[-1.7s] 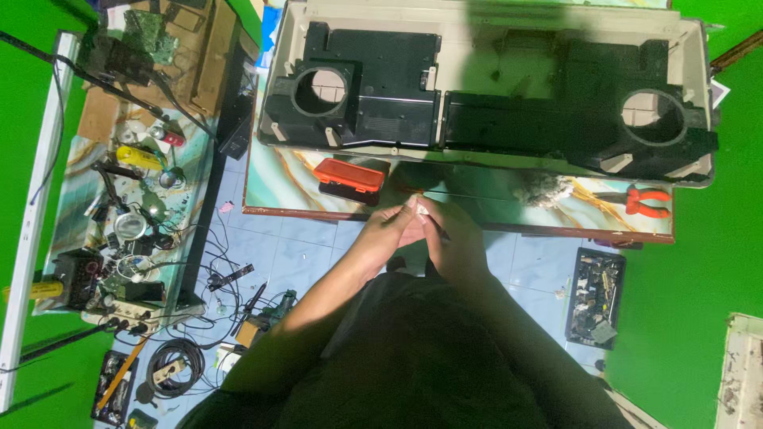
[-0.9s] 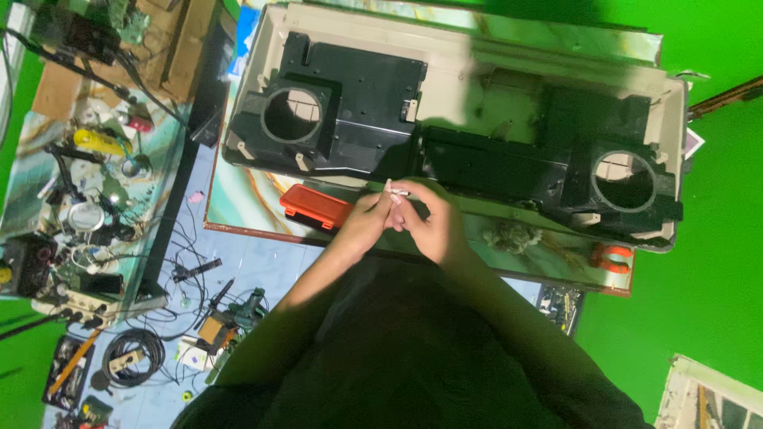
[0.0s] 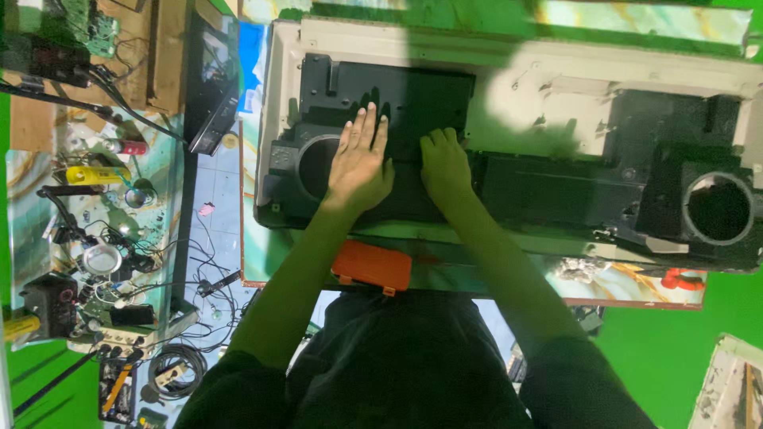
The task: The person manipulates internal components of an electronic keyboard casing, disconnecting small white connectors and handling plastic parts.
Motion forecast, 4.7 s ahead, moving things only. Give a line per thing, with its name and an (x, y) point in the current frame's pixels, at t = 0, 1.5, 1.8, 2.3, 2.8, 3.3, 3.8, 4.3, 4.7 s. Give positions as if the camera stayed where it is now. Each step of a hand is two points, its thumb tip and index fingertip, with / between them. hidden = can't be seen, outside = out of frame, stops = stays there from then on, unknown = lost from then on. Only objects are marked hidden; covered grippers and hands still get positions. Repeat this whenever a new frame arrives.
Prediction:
small white tissue wad: hidden hidden hidden hidden (388, 79) (347, 63) (356, 89) (400, 115) (420, 155)
left hand: (388, 161)/(382, 116) (380, 159)/(382, 109) (378, 157)/(375, 100) (373, 157)/(359, 98) (334, 104)/(320, 62) (328, 98)/(318, 77) (333, 99)/(331, 93) (335, 95)/(327, 91) (335, 93)/(327, 97)
right hand: (432, 158)/(427, 143) (424, 140)/(418, 121) (436, 95)/(441, 79) (447, 90)/(460, 75) (389, 79)/(393, 72) (349, 78)/(347, 71) (366, 94)/(362, 88) (408, 113)/(404, 109) (418, 115)/(411, 105)

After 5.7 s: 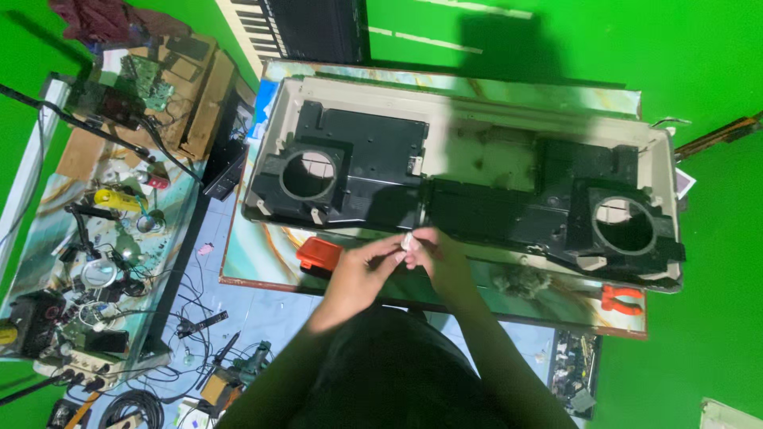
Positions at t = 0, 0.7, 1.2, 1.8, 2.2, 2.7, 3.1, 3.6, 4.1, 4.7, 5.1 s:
small white tissue wad: (408, 242) (439, 328) (442, 332) (523, 338) (550, 305) hidden hidden hidden hidden hidden hidden
left hand: (398, 255)/(402, 238) (434, 341)/(439, 332) (437, 340)/(436, 342) (513, 332)/(514, 327) (513, 300)/(519, 286) (507, 285)/(514, 275) (518, 289)/(519, 284) (499, 323)/(482, 329) (429, 369)/(425, 314) (261, 376)/(247, 331) (231, 367)/(231, 346)
right hand: (414, 242)/(409, 239) (447, 339)/(440, 321) (451, 335)/(446, 324) (529, 350)/(523, 333) (551, 314)/(556, 312) (539, 296)/(545, 286) (548, 304)/(557, 288) (559, 343)/(558, 341) (453, 354)/(460, 312) (344, 353)/(356, 320) (331, 360)/(335, 346)

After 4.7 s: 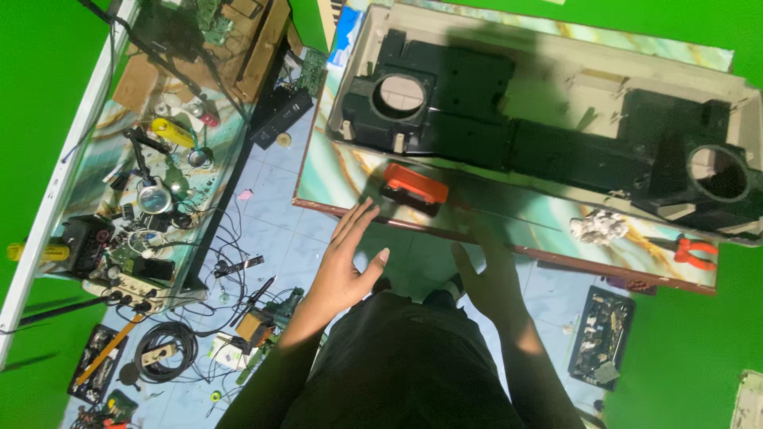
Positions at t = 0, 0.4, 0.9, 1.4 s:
left hand: (385, 254)/(376, 209) (354, 246)/(352, 228) (392, 243)/(393, 232) (396, 215)/(400, 192)
right hand: (455, 249)/(468, 221) (446, 252)/(450, 239) (482, 267)/(485, 257) (478, 238)/(482, 220)

